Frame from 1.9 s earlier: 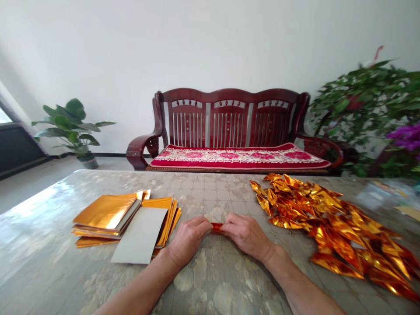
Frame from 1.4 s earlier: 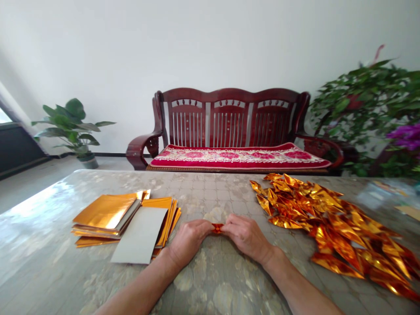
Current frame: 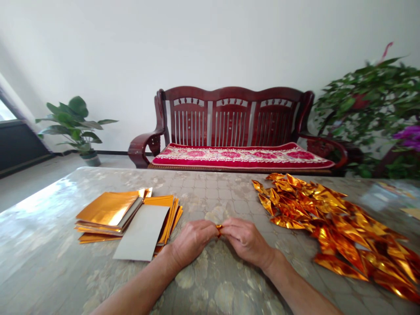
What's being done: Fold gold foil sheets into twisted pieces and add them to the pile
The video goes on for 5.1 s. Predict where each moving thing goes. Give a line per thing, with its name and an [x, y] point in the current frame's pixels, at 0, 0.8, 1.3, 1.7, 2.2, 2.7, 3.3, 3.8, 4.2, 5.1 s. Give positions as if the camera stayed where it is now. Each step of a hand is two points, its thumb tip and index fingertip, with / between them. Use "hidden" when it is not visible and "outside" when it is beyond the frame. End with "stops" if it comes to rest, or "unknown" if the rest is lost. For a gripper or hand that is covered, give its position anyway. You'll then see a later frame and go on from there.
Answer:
left hand: [214, 234]/[217, 241] [215, 228]/[216, 233] [215, 228]/[218, 234] [214, 224]/[218, 225] [212, 224]/[215, 232] [213, 226]/[217, 231] [213, 226]/[219, 228] [214, 227]/[218, 233] [211, 224]/[216, 226] [212, 224]/[214, 230]
right hand: [225, 232]/[217, 235] [224, 227]/[218, 228] [224, 227]/[218, 229] [224, 226]/[217, 226] [225, 223]/[222, 227] [223, 225]/[217, 223] [226, 223]/[220, 224] [227, 224]/[221, 228] [227, 224]/[221, 222] [225, 225]/[216, 224]

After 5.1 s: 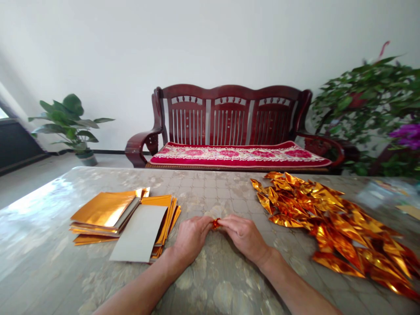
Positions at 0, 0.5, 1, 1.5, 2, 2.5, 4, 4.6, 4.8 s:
left hand: [211, 223]/[212, 229] [210, 222]/[214, 225] [211, 224]/[212, 230] [211, 227]/[212, 235] [213, 230]/[213, 239] [211, 227]/[213, 236] [210, 226]/[212, 233] [208, 222]/[213, 226] [210, 220]/[216, 221]
right hand: [224, 225]/[215, 224] [225, 222]/[218, 214] [223, 225]/[217, 225] [223, 226]/[217, 229] [225, 226]/[223, 236] [222, 225]/[217, 228] [227, 226]/[215, 221] [227, 220]/[217, 215] [229, 218]/[219, 213]

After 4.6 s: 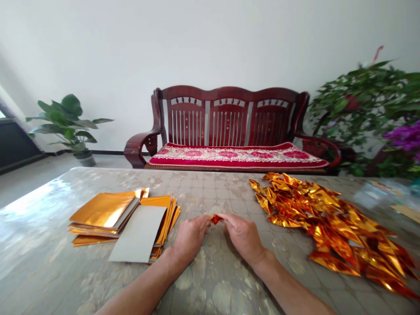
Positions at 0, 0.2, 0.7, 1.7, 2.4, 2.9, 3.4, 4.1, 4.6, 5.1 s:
left hand: [208, 223]/[212, 226] [209, 221]/[215, 222] [212, 210]/[213, 216] [213, 213]/[206, 212] [213, 217]/[208, 211] [213, 215]/[206, 210] [212, 215]/[204, 210] [212, 220]/[207, 213] [211, 213]/[204, 208] [214, 214]/[207, 209]
right hand: [227, 220]/[217, 216] [228, 218]/[218, 214] [229, 219]/[220, 218] [221, 220]/[218, 220] [219, 219]/[217, 224] [221, 217]/[219, 221] [221, 218]/[219, 222] [216, 221]/[216, 226] [215, 219]/[215, 216] [217, 216]/[217, 219]

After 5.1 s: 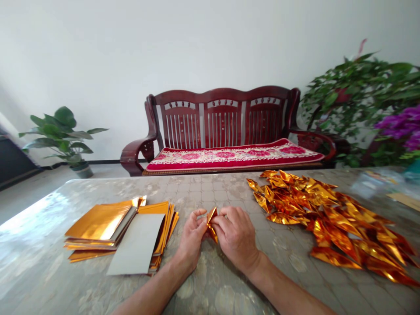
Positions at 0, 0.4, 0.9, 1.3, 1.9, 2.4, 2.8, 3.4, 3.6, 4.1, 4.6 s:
left hand: [212, 218]/[205, 213] [212, 218]/[204, 213] [210, 216]/[204, 211] [215, 223]/[213, 218] [205, 217]/[204, 212] [208, 225]/[214, 223] [212, 230]/[218, 229] [212, 234]/[217, 234] [210, 231]/[216, 232] [208, 230]/[212, 233] [209, 227]/[212, 225]
right hand: [215, 219]/[215, 223] [216, 218]/[217, 224] [226, 216]/[216, 213] [232, 219]/[217, 219] [229, 217]/[221, 219] [232, 220]/[224, 223] [231, 220]/[222, 224] [222, 231]/[220, 232] [221, 230]/[217, 231] [220, 230]/[214, 232] [220, 227]/[213, 227]

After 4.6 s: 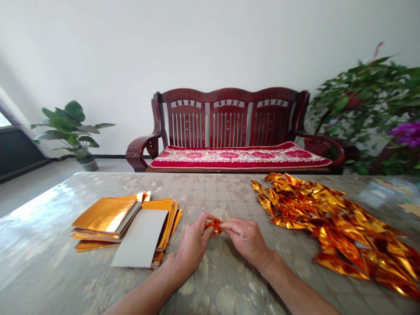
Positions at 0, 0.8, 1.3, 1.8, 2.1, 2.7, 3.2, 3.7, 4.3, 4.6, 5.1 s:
left hand: [212, 226]/[215, 225] [207, 228]/[210, 237] [209, 231]/[211, 236] [211, 236]/[212, 240] [211, 239]/[212, 242] [211, 230]/[211, 236] [208, 225]/[207, 232] [210, 226]/[216, 227] [206, 223]/[210, 229] [206, 223]/[211, 227] [206, 222]/[211, 225]
right hand: [224, 227]/[217, 227] [226, 227]/[219, 228] [224, 228]/[219, 232] [224, 231]/[223, 242] [224, 232]/[224, 245] [225, 228]/[220, 232] [228, 223]/[221, 220] [228, 223]/[225, 227] [228, 224]/[223, 227] [229, 222]/[226, 227] [231, 222]/[223, 225]

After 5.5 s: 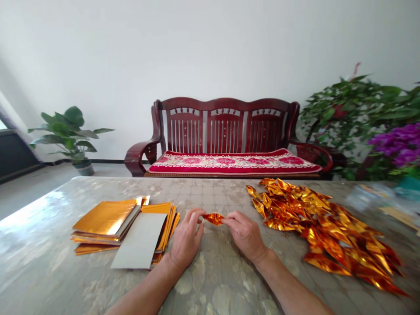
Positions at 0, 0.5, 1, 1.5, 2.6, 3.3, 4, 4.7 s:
folded gold foil piece: [213, 219] [226, 201] [272, 184] [275, 191] hidden hidden hidden hidden
gray-backed foil sheet: [140, 241] [140, 241] [140, 241] [140, 241] [140, 241] [143, 244] [145, 245] [199, 242]
left hand: [199, 223]/[205, 214] [197, 224]/[204, 217] [198, 224]/[206, 220] [199, 226]/[206, 225] [197, 215]/[202, 215] [149, 231]/[153, 219] [149, 221]/[150, 227] [200, 219]/[201, 223]
right hand: [229, 221]/[221, 221] [238, 210]/[231, 207] [280, 192]/[276, 191] [287, 195]/[284, 194] [238, 216]/[229, 217] [229, 225]/[221, 230] [229, 225]/[221, 230] [215, 244]/[205, 243]

